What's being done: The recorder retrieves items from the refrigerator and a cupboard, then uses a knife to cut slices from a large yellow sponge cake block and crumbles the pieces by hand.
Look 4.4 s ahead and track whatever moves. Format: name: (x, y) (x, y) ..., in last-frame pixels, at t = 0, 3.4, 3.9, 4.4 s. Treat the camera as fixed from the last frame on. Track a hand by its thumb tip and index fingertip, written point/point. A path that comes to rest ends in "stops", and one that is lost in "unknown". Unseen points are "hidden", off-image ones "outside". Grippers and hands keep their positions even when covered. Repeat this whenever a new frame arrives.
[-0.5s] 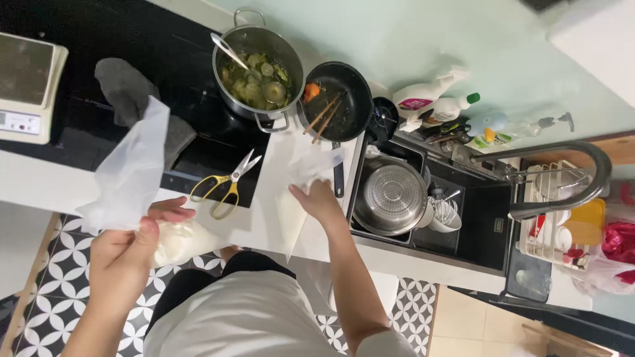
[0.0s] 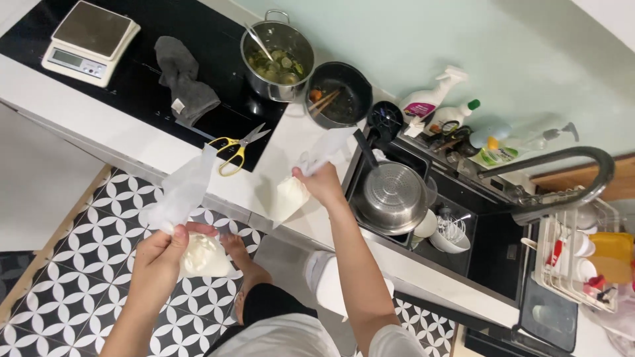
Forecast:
piping bag of white cream: (193, 243) outside outside outside
left hand: (185, 225)/(211, 231) outside outside outside

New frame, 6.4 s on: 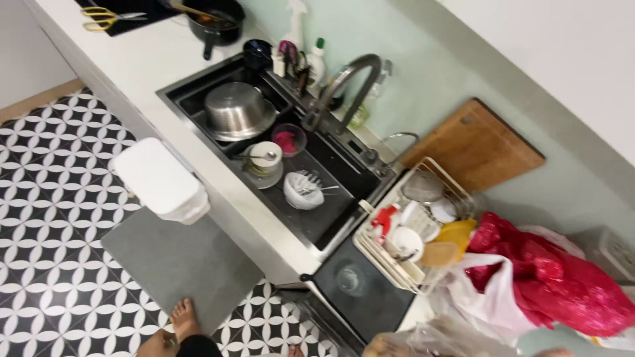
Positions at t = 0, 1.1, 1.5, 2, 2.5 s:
clear bag of small brown fruit: (427, 343) (175, 31) hidden hidden hidden
left hand: (183, 342)/(174, 333) outside outside outside outside
right hand: (585, 336)/(576, 336) (171, 8)/outside outside outside outside

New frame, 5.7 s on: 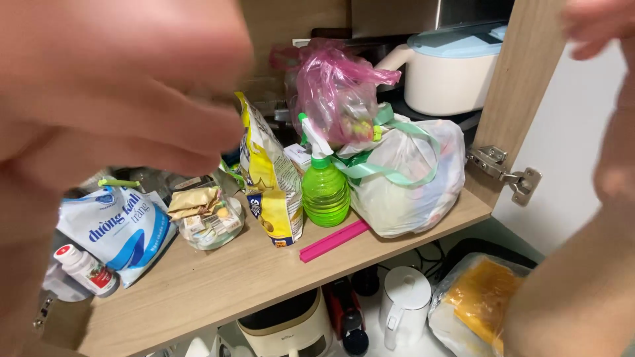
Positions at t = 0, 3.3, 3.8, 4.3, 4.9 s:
white cupboard door: (566, 159) outside outside hidden hidden
right hand: (507, 75)/(523, 45) outside outside outside outside

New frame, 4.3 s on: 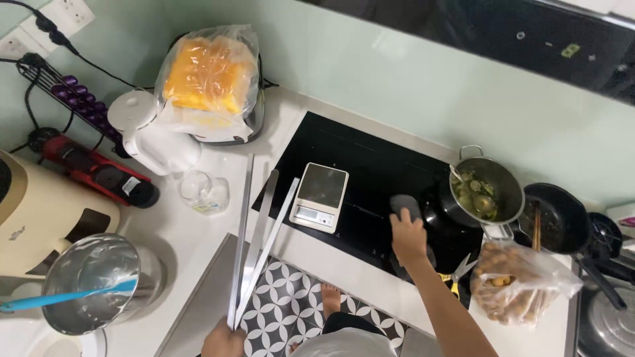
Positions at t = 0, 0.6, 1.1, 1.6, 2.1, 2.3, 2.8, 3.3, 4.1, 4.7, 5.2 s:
dark grey cloth: (409, 228) (429, 240) stops
white digital kitchen scale: (319, 197) (313, 181) (385, 181) (378, 187) (522, 320) outside (543, 323) stops
square yellow sponge cake: (209, 74) (209, 74) (209, 74) (209, 74) (209, 74) (209, 74) (209, 74) (209, 74) (209, 74) (210, 84) (176, 76)
large clear plastic bag: (210, 79) (210, 79) (210, 79) (210, 79) (210, 79) (210, 79) (210, 79) (210, 79) (210, 79) (213, 90) (187, 85)
white parchment paper: (208, 119) (208, 119) (208, 119) (208, 119) (208, 119) (208, 119) (208, 119) (208, 119) (208, 119) (213, 112) (175, 96)
right hand: (397, 235)/(394, 219) (322, 197)/(339, 202) (406, 204)/(415, 211) (410, 219)/(415, 224) outside outside unknown

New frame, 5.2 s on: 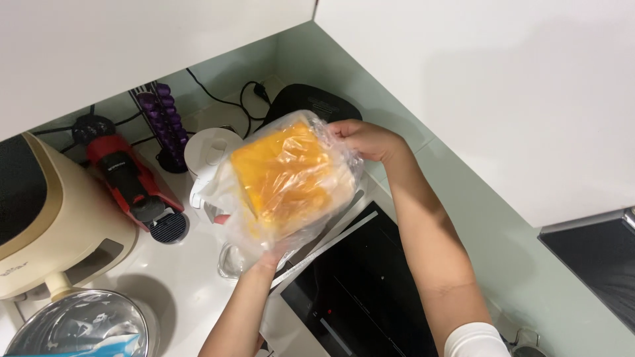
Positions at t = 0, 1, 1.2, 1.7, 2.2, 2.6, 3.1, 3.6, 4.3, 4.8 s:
square yellow sponge cake: (286, 174) (276, 180) (280, 182) (288, 209) (276, 252) (243, 285) (367, 324) (389, 319) (374, 307) (373, 301)
large clear plastic bag: (290, 180) (277, 183) (284, 181) (286, 199) (331, 177) (341, 114) (344, 140) stops
white parchment paper: (273, 203) (264, 205) (271, 208) (290, 232) (297, 235) (267, 256) (355, 324) (390, 318) (375, 318) (375, 309)
left hand: (227, 209)/(268, 176) (241, 199)/(263, 178) (235, 197)/(259, 176) (246, 231)/(274, 208) (223, 272)/(255, 240) (168, 311)/(223, 264) (368, 286)/(396, 300) (371, 265)/(361, 266) (346, 292)/(340, 291) (340, 271)/(334, 272)
right hand: (329, 147)/(332, 147) (301, 246)/(308, 245) (329, 230)/(334, 230) (273, 138)/(272, 121) (345, 111)/(345, 111) (415, 112)/(414, 112) (419, 325)/(395, 318) outside/(385, 355) (411, 328)/(412, 328) (411, 340)/(412, 340)

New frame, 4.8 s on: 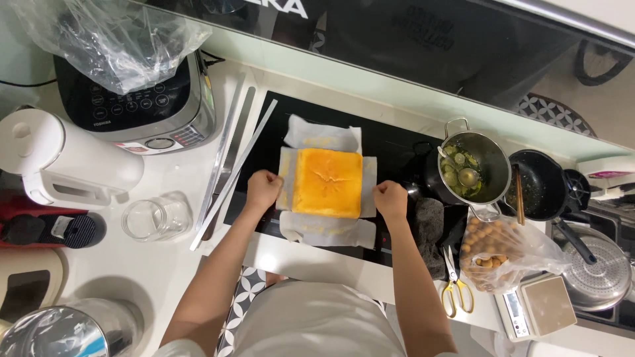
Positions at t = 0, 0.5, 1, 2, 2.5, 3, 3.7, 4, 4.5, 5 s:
long serrated knife: (231, 154) (231, 154) (231, 154) (231, 154) (231, 154) (231, 154) (231, 154) (243, 160) (301, 176) (371, 187)
long metal bar: (234, 174) (234, 174) (234, 174) (248, 151) (238, 178) (238, 168) (226, 155) (232, 158) stops
square yellow sponge cake: (327, 182) (330, 182) (344, 175) (374, 183) (376, 181) (373, 182) (377, 182) (381, 185) (378, 178) (373, 174)
left hand: (278, 178)/(275, 183) (290, 176)/(286, 181) (318, 169)/(324, 169) (244, 178)/(240, 180) (297, 191)/(305, 176) (234, 198)/(233, 188) (218, 186)/(213, 183) (236, 212)/(234, 202) (298, 224)/(293, 210) (360, 279)/(362, 230)
right hand: (375, 189)/(377, 189) (369, 188)/(372, 184) (353, 175)/(367, 149) (378, 187)/(396, 152) (378, 184)/(395, 148) (375, 185)/(394, 148) (387, 174)/(395, 151) (393, 175)/(399, 151) (390, 168)/(393, 143) (384, 160)/(388, 136)

